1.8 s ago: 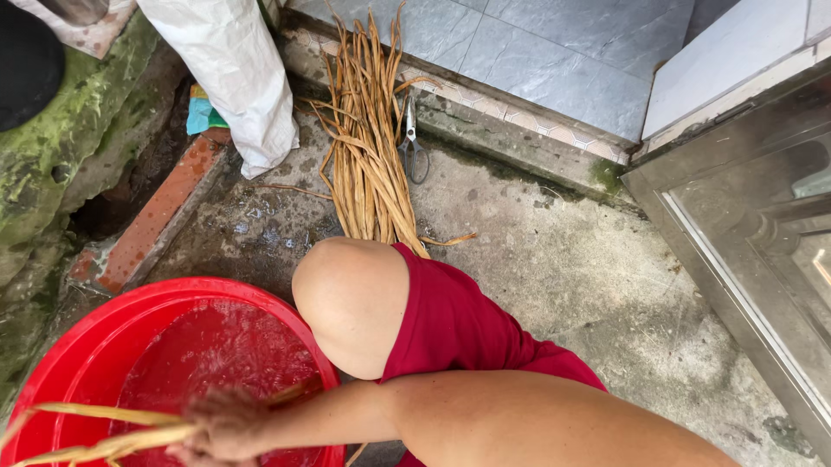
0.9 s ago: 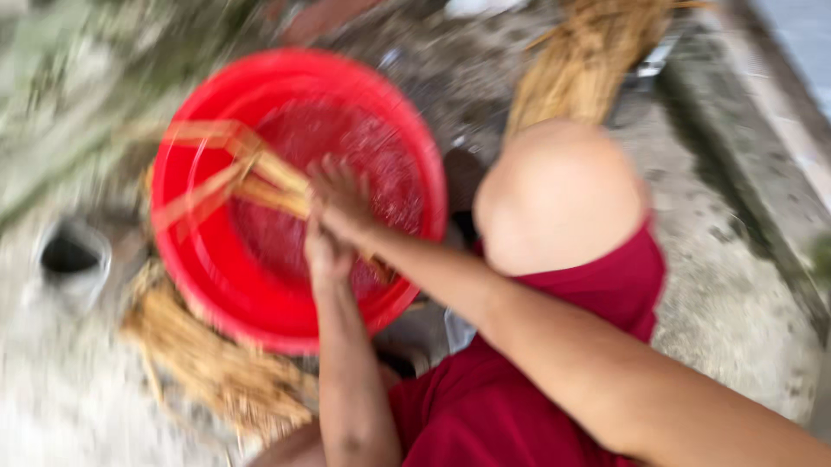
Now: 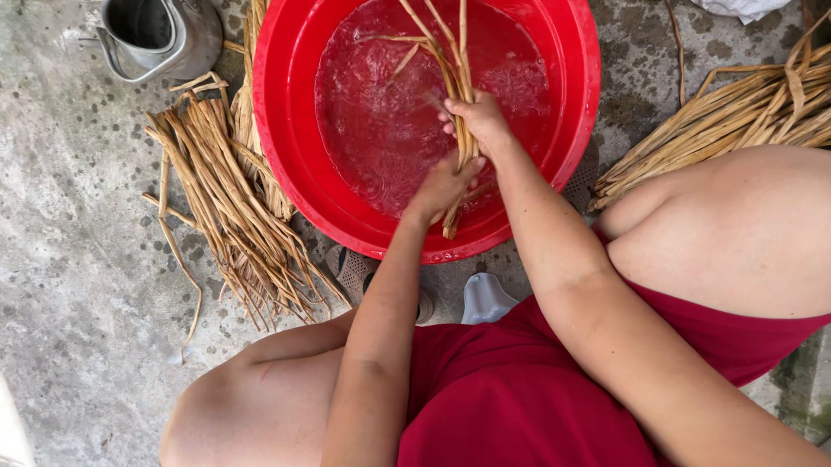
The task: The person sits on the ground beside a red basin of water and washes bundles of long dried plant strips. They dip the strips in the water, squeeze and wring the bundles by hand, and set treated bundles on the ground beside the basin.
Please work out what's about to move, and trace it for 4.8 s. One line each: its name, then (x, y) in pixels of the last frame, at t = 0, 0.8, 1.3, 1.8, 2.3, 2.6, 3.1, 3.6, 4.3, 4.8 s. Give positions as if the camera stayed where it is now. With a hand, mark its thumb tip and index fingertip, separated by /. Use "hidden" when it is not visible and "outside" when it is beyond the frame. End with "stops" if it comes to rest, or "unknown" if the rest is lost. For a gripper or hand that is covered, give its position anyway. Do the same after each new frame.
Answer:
bundle of dried plant strips: (462, 110) (367, 116) (371, 111) (414, 108) (374, 118) (440, 127) (436, 118) (421, 118) (435, 118) (444, 135)
left hand: (478, 153)/(473, 152) (358, 109)/(385, 90) (369, 112)/(396, 104) (424, 115)/(438, 134) (376, 111)/(401, 103) (422, 115)/(447, 108) (408, 110)/(436, 99) (403, 107)/(425, 89) (415, 72)/(407, 62) (435, 204)/(407, 159)
right hand: (435, 88)/(434, 88) (378, 134)/(365, 101) (381, 146)/(380, 106) (423, 90)/(434, 80) (370, 122)/(371, 101) (422, 76)/(437, 46) (426, 85)/(424, 57) (409, 87)/(405, 68) (439, 36)/(442, 15) (443, 116)/(461, 108)

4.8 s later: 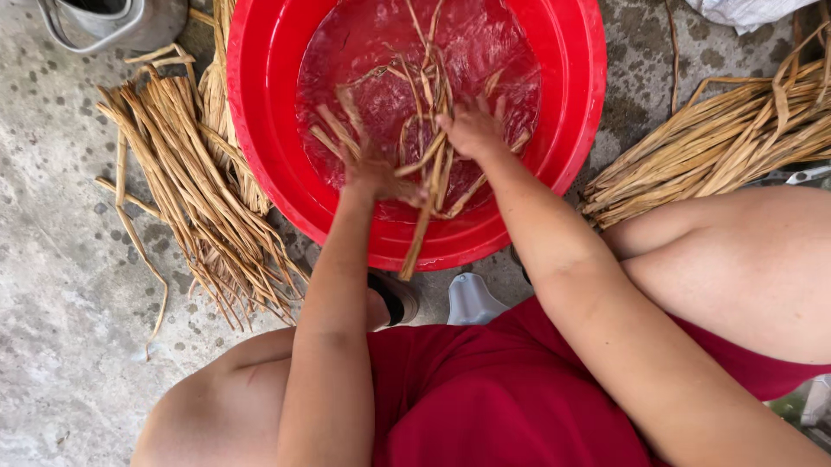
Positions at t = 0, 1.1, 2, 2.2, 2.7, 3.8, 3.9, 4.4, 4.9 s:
bundle of dried plant strips: (435, 130) (404, 73) (401, 103) (394, 101) (417, 106) (406, 104) stops
left hand: (423, 203)/(394, 153) (406, 61)/(377, 22) (397, 145)/(399, 145) (399, 150)/(391, 161) (403, 189)/(402, 185) (387, 160)/(389, 153) (393, 171)/(393, 172) (411, 159)/(408, 155) (404, 159)/(401, 161)

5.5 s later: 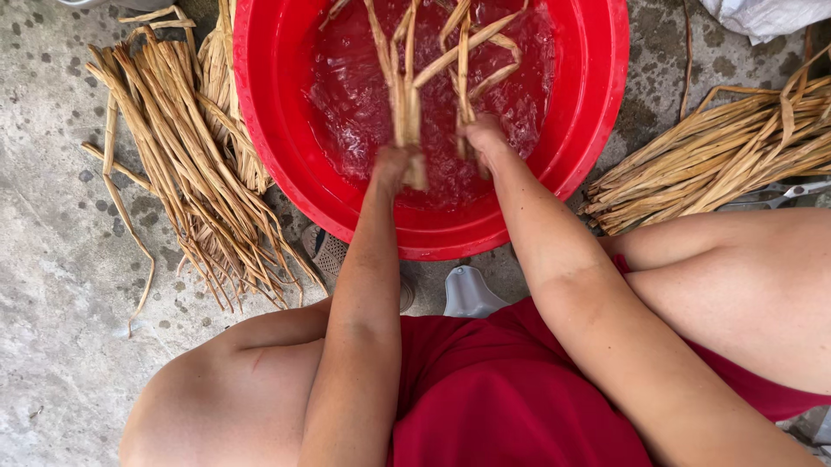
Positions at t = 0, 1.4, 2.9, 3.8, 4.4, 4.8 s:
bundle of dried plant strips: (418, 91) (419, 89) (389, 82) (364, 87) (302, 44) (368, 75)
left hand: (423, 149)/(408, 145) (433, 135)/(428, 134) (384, 199)/(360, 206) (375, 165)/(360, 189) (237, 145)/(255, 144) (405, 186)/(390, 207)
right hand: (455, 118)/(452, 117) (452, 103)/(449, 111) (361, 102)/(355, 103) (336, 107)/(330, 114) (519, 72)/(491, 85) (370, 93)/(362, 102)

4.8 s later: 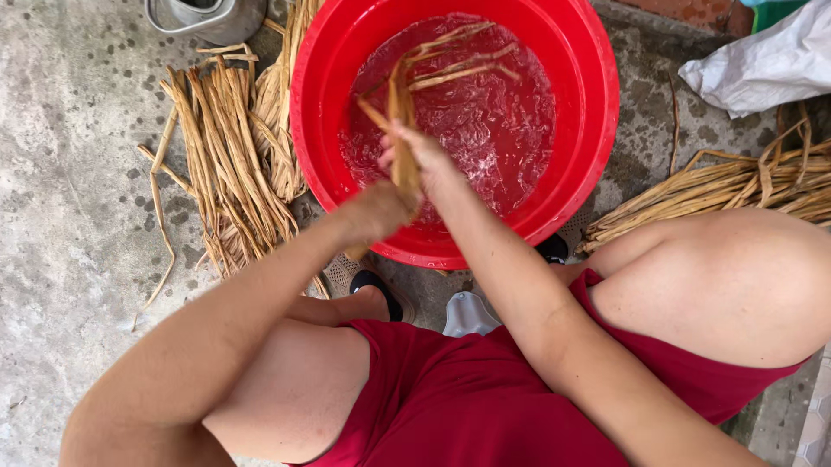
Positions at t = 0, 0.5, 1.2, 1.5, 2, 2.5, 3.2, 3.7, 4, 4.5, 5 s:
bundle of dried plant strips: (400, 104) (381, 96) (378, 75) (412, 96) (448, 97) (430, 125) (558, 75) (761, 223) (710, 235) hidden hidden
left hand: (421, 197)/(405, 217) (342, 151)/(330, 180) (380, 150)/(369, 142) (434, 202)/(434, 199) (399, 175)/(385, 167) (446, 176)/(433, 188) (413, 49)/(419, 46) unknown
right hand: (399, 121)/(390, 129) (504, 114)/(480, 127) (436, 104)/(413, 115) (410, 149)/(405, 163) (472, 146)/(478, 143) (427, 218)/(432, 221) (734, 142)/(744, 136) (700, 271)/(712, 265) (639, 266)/(641, 265) (644, 249)/(661, 242) (693, 104)/(702, 84)

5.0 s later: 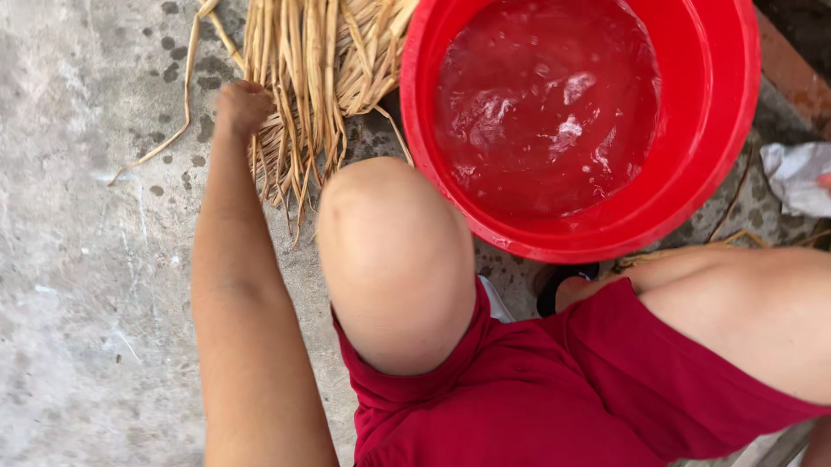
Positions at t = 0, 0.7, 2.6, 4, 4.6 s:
bundle of dried plant strips: (309, 45) (317, 32) hidden (546, 95) (515, 101)
left hand: (271, 96)/(265, 90) (323, 124)/(303, 93) unknown
right hand: (774, 185)/(787, 171) (655, 131)/(651, 92) (660, 108)/(669, 85) (537, 126)/(525, 125) (498, 124)/(485, 128)

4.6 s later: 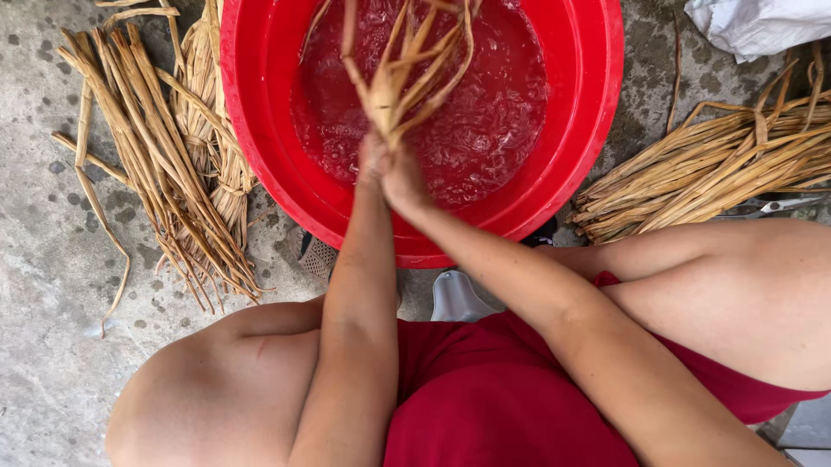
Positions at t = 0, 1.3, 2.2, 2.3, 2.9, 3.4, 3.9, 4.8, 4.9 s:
bundle of dried plant strips: (392, 97) (390, 93) (419, 111) (421, 111) (394, 102) (473, 118) (453, 99) (436, 100) (436, 96)
left hand: (387, 112)/(403, 110) (364, 109)/(388, 113) (430, 152)/(414, 151) (438, 145)/(421, 137) (423, 152)/(424, 150) (426, 178)/(423, 167) (415, 99)/(423, 118) (423, 94)/(440, 98) (437, 92)/(435, 99)
right hand: (382, 134)/(375, 142) (379, 146)/(373, 152) (453, 155)/(455, 144) (451, 158)/(446, 149) (429, 118)/(438, 118) (469, 63)/(465, 70) (434, 102)/(432, 108) (427, 77)/(442, 58) (432, 72)/(437, 76)

